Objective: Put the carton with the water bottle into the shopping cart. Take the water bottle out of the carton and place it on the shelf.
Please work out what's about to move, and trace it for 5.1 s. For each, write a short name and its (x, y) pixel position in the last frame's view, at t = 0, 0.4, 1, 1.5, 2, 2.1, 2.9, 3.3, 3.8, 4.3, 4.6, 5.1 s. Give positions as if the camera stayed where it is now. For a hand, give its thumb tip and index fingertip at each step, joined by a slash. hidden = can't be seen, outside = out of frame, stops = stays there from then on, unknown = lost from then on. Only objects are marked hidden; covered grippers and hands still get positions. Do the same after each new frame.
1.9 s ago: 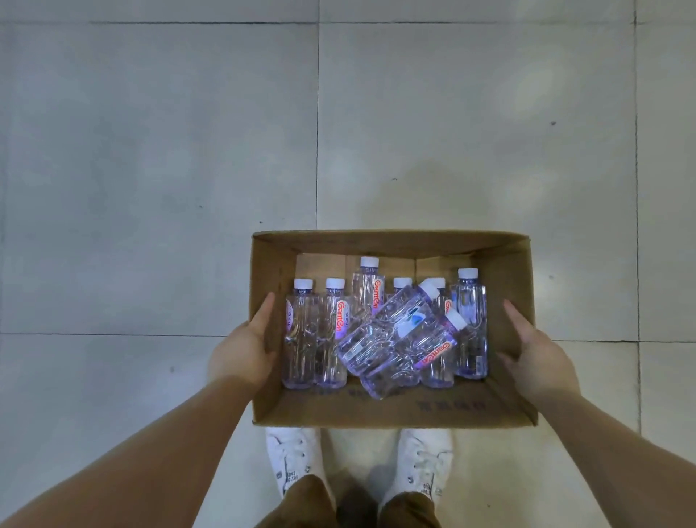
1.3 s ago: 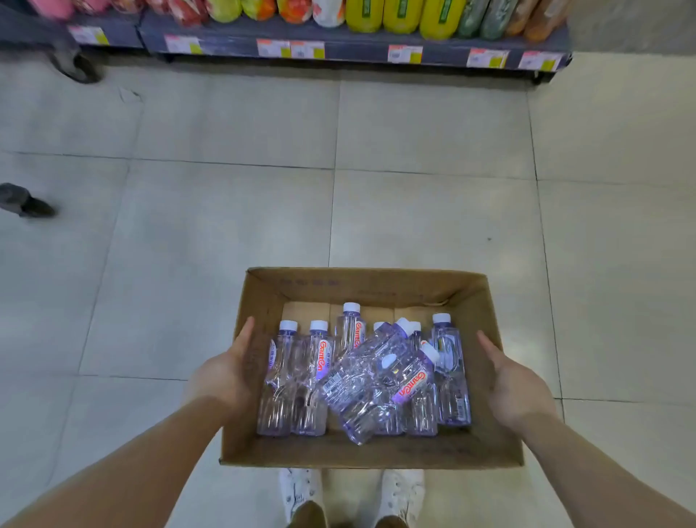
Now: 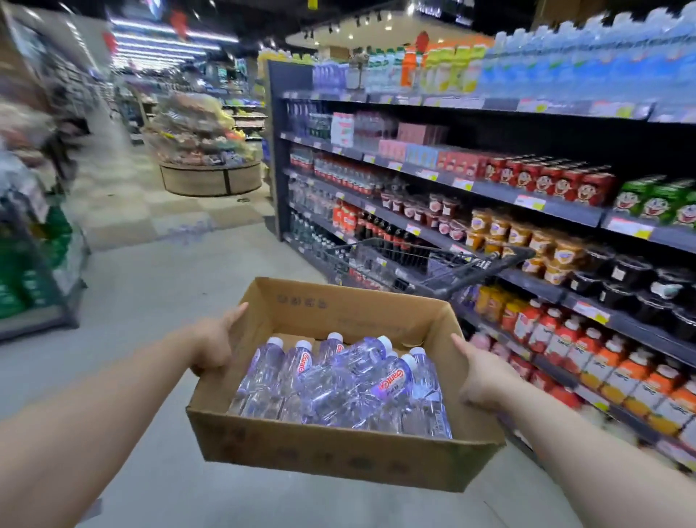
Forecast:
open brown cardboard carton: (346, 383) (275, 302) (298, 228) (346, 216) (389, 251) (390, 257) (381, 284) stops
small clear Ganten water bottle: (372, 392) (291, 300) (310, 222) (348, 215) (389, 253) (390, 259) (381, 288) (380, 287) (379, 285) (373, 266) (374, 270) (373, 262)
small clear Ganten water bottle: (343, 372) (273, 294) (298, 224) (348, 217) (391, 255) (394, 260) (395, 284) (396, 281) (396, 281) (396, 287) (396, 291) (397, 281)
small clear Ganten water bottle: (291, 381) (233, 302) (272, 227) (327, 211) (371, 244) (373, 249) (369, 275) stops
small clear Ganten water bottle: (329, 353) (265, 283) (292, 218) (343, 209) (389, 245) (391, 251) (378, 282) stops
left hand: (224, 359)/(244, 299) (179, 283)/(198, 244) (239, 212)/(249, 189) (306, 200)/(322, 183) (358, 234)/(372, 224) (359, 240)/(373, 231) (357, 268)/(369, 258) (371, 270)/(378, 258) (375, 285)/(382, 285) (371, 273)/(372, 271) (370, 276)/(371, 275) (372, 268)/(371, 268)
right hand: (469, 391)/(453, 330) (361, 304)/(357, 266) (357, 230)/(356, 207) (389, 228)/(398, 210) (420, 268)/(435, 257) (418, 274)/(433, 264) (402, 310)/(415, 301) (392, 287)/(406, 291) (381, 280)/(393, 294) (394, 281)/(391, 291) (399, 283)/(393, 294) (395, 274)/(401, 286)

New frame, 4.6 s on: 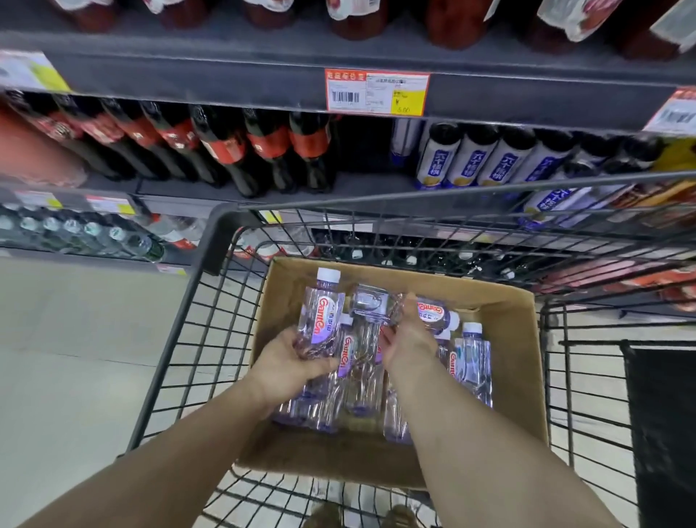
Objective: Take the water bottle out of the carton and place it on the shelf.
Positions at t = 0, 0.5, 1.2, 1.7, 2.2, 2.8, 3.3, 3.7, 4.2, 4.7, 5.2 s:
small clear Ganten water bottle: (405, 310) (425, 322) hidden hidden hidden hidden hidden hidden hidden hidden hidden
right hand: (402, 289)/(395, 316) (416, 314)/(442, 319) unknown

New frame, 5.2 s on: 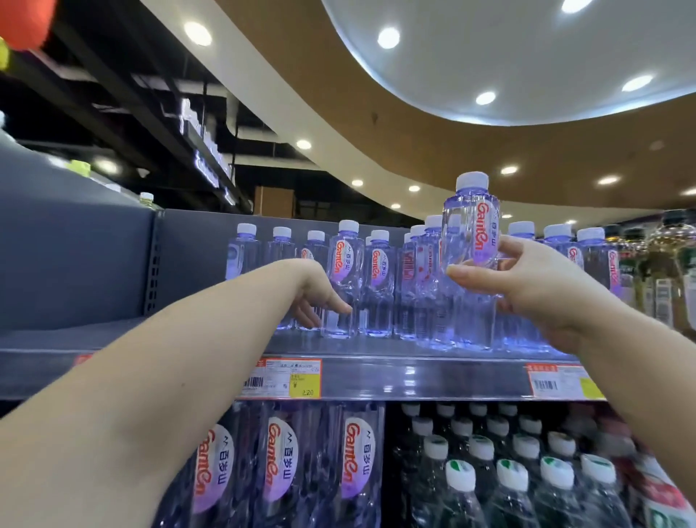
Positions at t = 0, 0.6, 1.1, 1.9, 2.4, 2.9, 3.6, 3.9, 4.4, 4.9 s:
small clear Ganten water bottle: (470, 261) (451, 266) (448, 266) (431, 263) (378, 253) (307, 277) (313, 281) stops
left hand: (356, 305)/(327, 297) (347, 298)/(331, 268) (346, 295)/(333, 255) (354, 287)/(329, 260) (386, 294)/(375, 245) (315, 308)/(300, 268) (319, 306)/(301, 278) stops
right hand: (444, 270)/(451, 254) (437, 279)/(440, 251) (423, 276)/(432, 256) (405, 272)/(423, 248) (349, 262)/(371, 240) (393, 279)/(408, 239) (370, 304)/(383, 256) (356, 300)/(357, 279) (345, 323)/(346, 292) (338, 323)/(350, 295)

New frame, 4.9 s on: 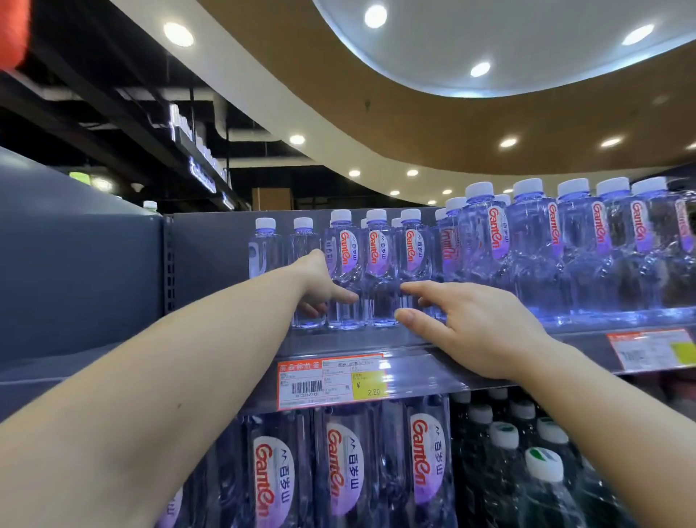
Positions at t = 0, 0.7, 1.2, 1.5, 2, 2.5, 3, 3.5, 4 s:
small clear Ganten water bottle: (344, 270) (375, 269) hidden hidden hidden hidden hidden hidden hidden
left hand: (355, 298)/(330, 271) (470, 271)/(400, 231) outside unknown
right hand: (397, 310)/(395, 279) (548, 318)/(522, 275) outside unknown

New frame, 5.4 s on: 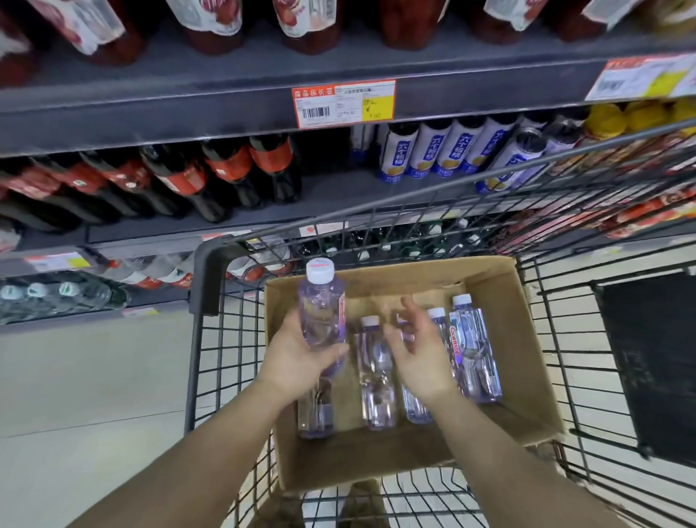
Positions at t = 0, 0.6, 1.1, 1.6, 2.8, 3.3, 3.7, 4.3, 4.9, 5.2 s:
small clear Ganten water bottle: (375, 372) (374, 371) (390, 356) hidden hidden hidden hidden hidden hidden hidden
left hand: (345, 350)/(321, 317) (344, 352)/(323, 321) (343, 368)/(324, 320) unknown
right hand: (382, 325)/(401, 298) (363, 384)/(395, 340) (384, 391)/(406, 333) unknown

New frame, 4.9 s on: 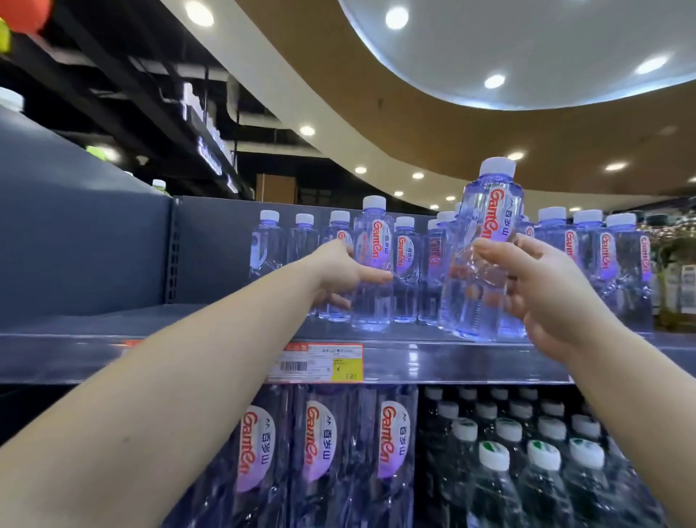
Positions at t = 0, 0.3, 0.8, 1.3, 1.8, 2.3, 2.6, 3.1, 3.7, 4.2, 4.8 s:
small clear Ganten water bottle: (373, 263) (307, 260) (299, 262) (304, 265) stops
small clear Ganten water bottle: (482, 249) (438, 239) (402, 251) (401, 261) (398, 261) (396, 261) (399, 261) (298, 260) (269, 262) stops
left hand: (392, 276)/(371, 262) (326, 278)/(311, 267) (302, 303)/(281, 290) (309, 300)/(287, 292) (307, 296)/(285, 292) (383, 277)/(354, 249) (419, 290)/(380, 252) (311, 290)/(289, 262) (283, 289)/(257, 259) (281, 293)/(262, 281) (284, 274)/(247, 272)
right hand: (474, 243)/(470, 234) (427, 235)/(429, 225) (391, 247)/(394, 238) (387, 256)/(394, 244) (385, 256)/(390, 246) (382, 257)/(385, 250) (384, 258)/(389, 250) (371, 264)/(391, 244) (346, 280)/(360, 239) (344, 289)/(353, 253) (347, 293)/(361, 260)

